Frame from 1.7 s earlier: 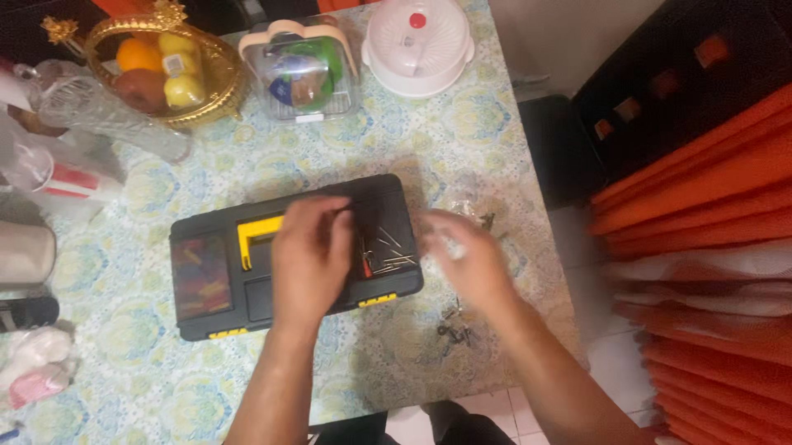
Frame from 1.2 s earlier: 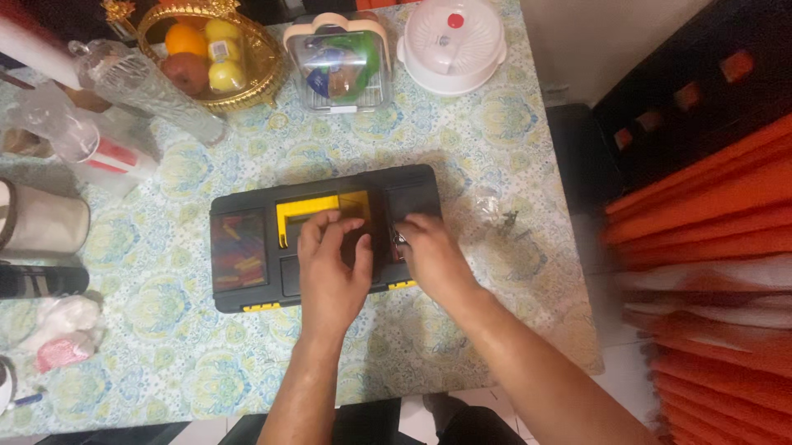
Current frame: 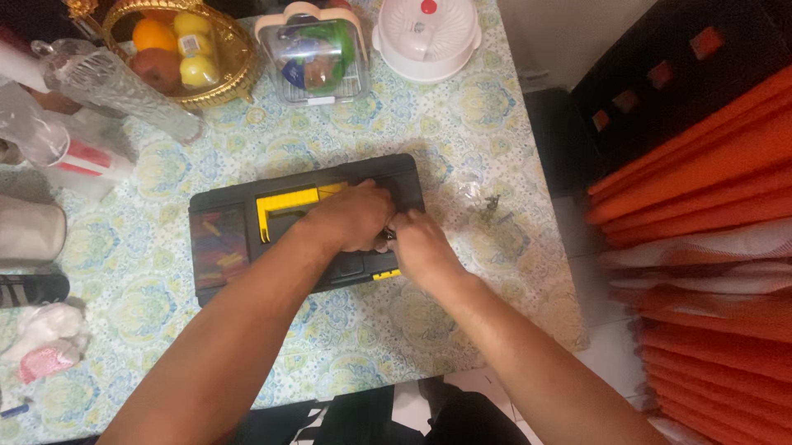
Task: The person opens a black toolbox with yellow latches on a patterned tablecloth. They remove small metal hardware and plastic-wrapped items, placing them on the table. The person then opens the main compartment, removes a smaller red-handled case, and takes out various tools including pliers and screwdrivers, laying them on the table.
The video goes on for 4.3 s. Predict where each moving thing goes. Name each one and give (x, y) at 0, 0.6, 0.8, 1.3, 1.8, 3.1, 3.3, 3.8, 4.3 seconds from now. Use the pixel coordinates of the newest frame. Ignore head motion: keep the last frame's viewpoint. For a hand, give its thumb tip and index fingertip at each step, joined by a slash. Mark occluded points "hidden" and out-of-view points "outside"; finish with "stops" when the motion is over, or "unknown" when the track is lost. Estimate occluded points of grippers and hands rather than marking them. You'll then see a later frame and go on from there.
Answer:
bunch of metal screws: (389, 234) (396, 227) (402, 203) (490, 205) stops
small red plug with screws: (378, 237) (378, 237) (378, 237) (378, 237) (378, 237) (389, 218) (389, 216) (393, 210) (480, 192)
left hand: (384, 251)/(382, 229) (385, 231)/(384, 229) (398, 203)/(392, 205) (471, 205)/(469, 196) (475, 194)/(476, 188) (376, 209)/(378, 199) (377, 217)/(383, 200) (382, 199)/(380, 200) (465, 188)/(458, 188)
right hand: (398, 238)/(394, 226) (401, 235)/(404, 225) (403, 207)/(409, 197) (479, 213)/(482, 205) (478, 212)/(476, 198) (409, 237)/(395, 212) (408, 226)/(399, 215) (405, 218)/(400, 208) (486, 209)/(487, 199)

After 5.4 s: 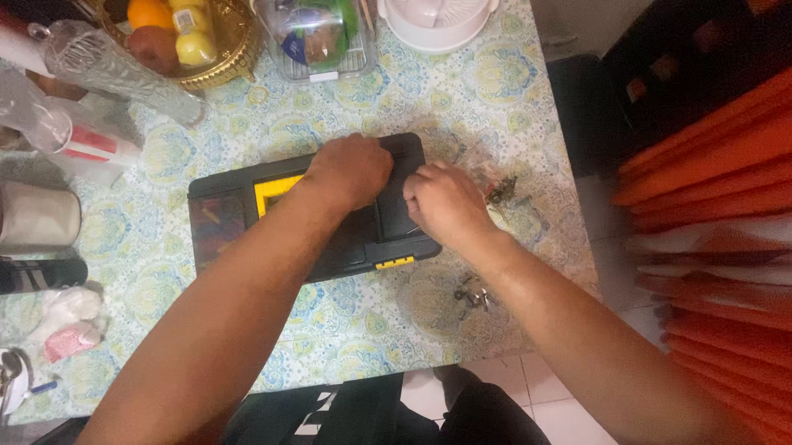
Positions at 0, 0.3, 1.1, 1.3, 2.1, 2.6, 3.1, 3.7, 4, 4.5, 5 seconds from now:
black toolbox with yellow latches: (312, 213) (312, 213) (312, 213) (312, 213) (312, 213) (309, 217) (318, 217) (327, 216) (322, 218) (333, 211) (310, 217)
left hand: (380, 170)/(372, 174) (396, 175)/(387, 176) (399, 189)/(398, 185) (401, 175)/(395, 174) (457, 191)/(462, 168) (413, 218)/(382, 175) (424, 238)/(419, 202) (232, 276)/(193, 248) (209, 280)/(191, 266) (240, 296)/(256, 291) (190, 282)/(207, 312)
right hand: (416, 202)/(415, 196) (425, 177)/(422, 166) (429, 221)/(434, 222) (430, 219)/(432, 217) (504, 203)/(508, 200) (448, 180)/(448, 168) (440, 190)/(432, 168) (407, 230)/(435, 185) (414, 243)/(441, 217) (432, 248)/(425, 254) (428, 240)/(430, 248)

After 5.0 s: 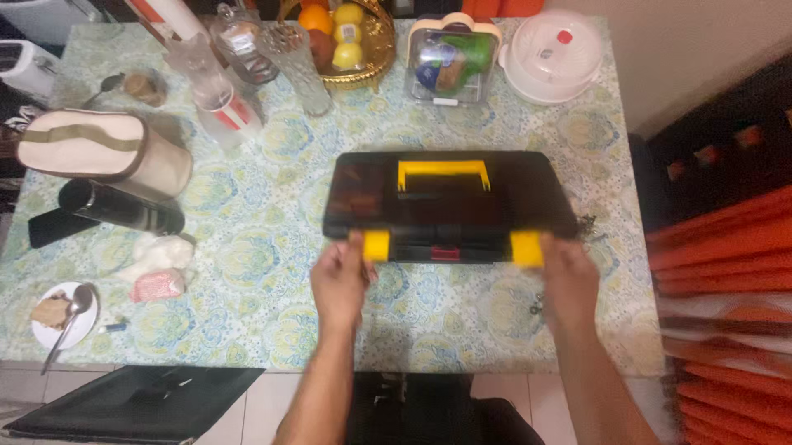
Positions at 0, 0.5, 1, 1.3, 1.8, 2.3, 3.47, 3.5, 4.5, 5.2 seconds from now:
black toolbox with yellow latches: (448, 204) (438, 166) (437, 161) stops
small black case with red handle: (445, 252) (445, 252) (445, 252) (445, 252) (445, 252) (443, 214) (232, 183) (219, 188) (241, 249) (250, 252)
left hand: (356, 234)/(362, 262) (351, 95)/(338, 93) (361, 120)/(338, 111) (364, 124)/(328, 111) (408, 223)/(380, 196) (383, 207)/(370, 218) (148, 222)/(135, 241) (135, 229)/(122, 248) (191, 284)/(171, 289) (366, 231)/(366, 213)
right hand: (547, 239)/(541, 248) (556, 86)/(557, 101) (517, 112)/(527, 95) (511, 121)/(533, 99) (486, 228)/(507, 196) (501, 221)/(520, 218) (350, 154)/(361, 126) (334, 158)/(345, 128) (294, 230)/(295, 205) (494, 230)/(495, 215)

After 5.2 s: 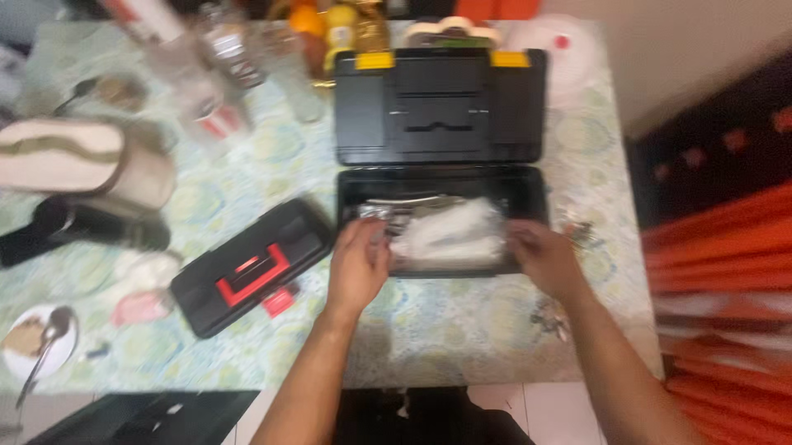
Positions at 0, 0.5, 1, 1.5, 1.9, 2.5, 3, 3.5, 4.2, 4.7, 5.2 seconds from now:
long plastic bag of white cable ties: (448, 235) (471, 232) (475, 237) (514, 316) (462, 306) (452, 304) stops
clear plastic bag of whitish rolls: hidden hidden hidden (496, 235) (496, 235) (494, 229) (507, 221) (475, 357) (455, 346) stops
left hand: (385, 244)/(385, 225) (456, 254)/(446, 212) (455, 237)/(460, 227) (490, 327)/(507, 301) (456, 302)/(461, 281) (478, 234)/(482, 214) (493, 245)/(497, 206) (454, 385)/(456, 338) (420, 230)/(412, 221) (427, 241)/(424, 227) (428, 275)/(406, 221)
right hand: (513, 240)/(513, 223) (519, 237)/(523, 212) (548, 249)/(551, 226) (568, 248)/(571, 223) (552, 253)/(549, 231) (540, 255)/(537, 237) (530, 239)/(540, 204) (497, 356)/(498, 331) (464, 245)/(462, 233) (441, 227)/(450, 212) (457, 252)/(452, 220)

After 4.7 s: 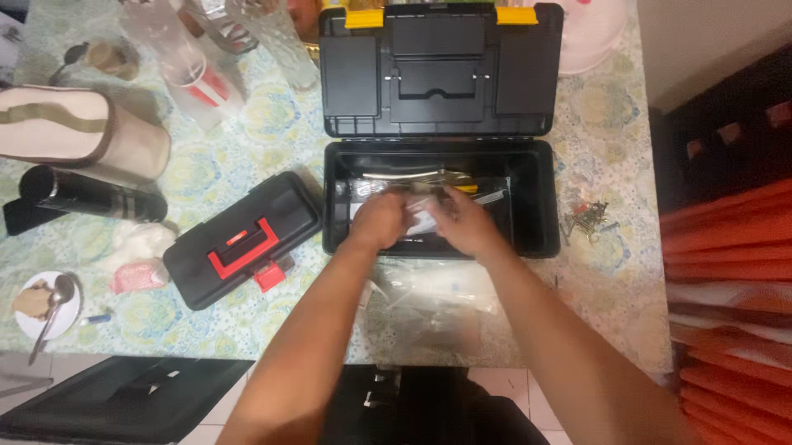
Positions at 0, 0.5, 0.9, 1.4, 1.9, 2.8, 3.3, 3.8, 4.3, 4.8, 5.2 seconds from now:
small clear box with white label: (420, 215) (407, 229) (353, 266) (325, 284) (326, 285) stops
small clear box with white label: (364, 217) (364, 217) (364, 217) (367, 215) (389, 197) (457, 263) (328, 294) (321, 280) hidden hidden hidden
silver locking pliers: (411, 177) (411, 177) (411, 177) (411, 177) (411, 177) (411, 177) (411, 177) (411, 177) (422, 172) (426, 185) (422, 188)
left hand: (415, 221)/(412, 206) (398, 265)/(376, 204) (325, 272)/(317, 255) (326, 314)/(323, 295) (317, 262)/(317, 250) (441, 261)/(452, 243) (309, 304)/(312, 301) (302, 279)/(296, 273) (411, 179)/(412, 177) (414, 184)/(413, 181) (411, 188)/(413, 177)
right hand: (429, 206)/(442, 189) (436, 237)/(435, 202) (390, 223)/(380, 209) (372, 215)/(380, 219) (402, 197)/(406, 185) (485, 281)/(488, 245) (335, 300)/(334, 271) (348, 311)/(343, 289) (483, 218)/(487, 207) (480, 214)/(485, 207) (486, 209)/(486, 193)

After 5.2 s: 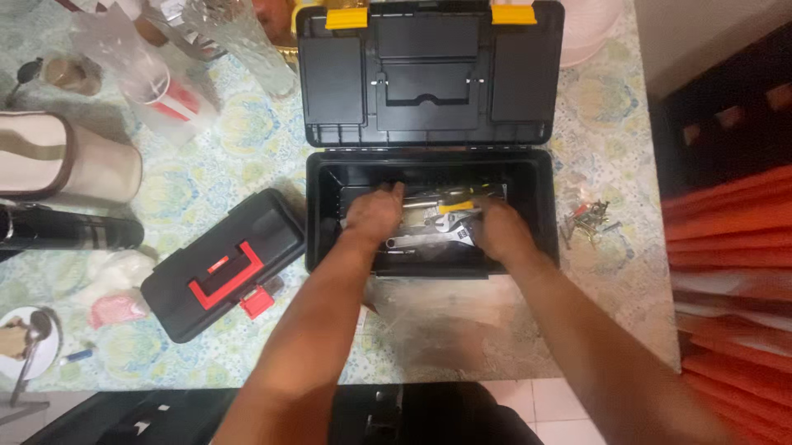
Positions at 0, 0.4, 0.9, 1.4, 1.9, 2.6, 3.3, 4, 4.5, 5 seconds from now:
silver locking pliers: (406, 198) (398, 186) (354, 267) (352, 330) (351, 312) (367, 334) stops
brush with yellow and black handle: (454, 206) (445, 212) (406, 268) (388, 340) (397, 322) (408, 329) stops
left hand: (393, 199)/(395, 188) (395, 206)/(380, 199) (375, 293)/(368, 295) (358, 351)/(343, 345) (371, 330)/(353, 320) (406, 228)/(402, 219) (411, 207)/(414, 204) (393, 243)/(392, 237) (391, 246)/(396, 241) (399, 237)/(398, 240)
right hand: (474, 217)/(473, 200) (457, 214)/(446, 200) (413, 285)/(413, 286) (386, 351)/(392, 340) (391, 335)/(397, 334) (463, 310)/(458, 291) (483, 234)/(481, 222) (476, 207)/(470, 199) (470, 207)/(468, 203) (469, 207)/(475, 203)

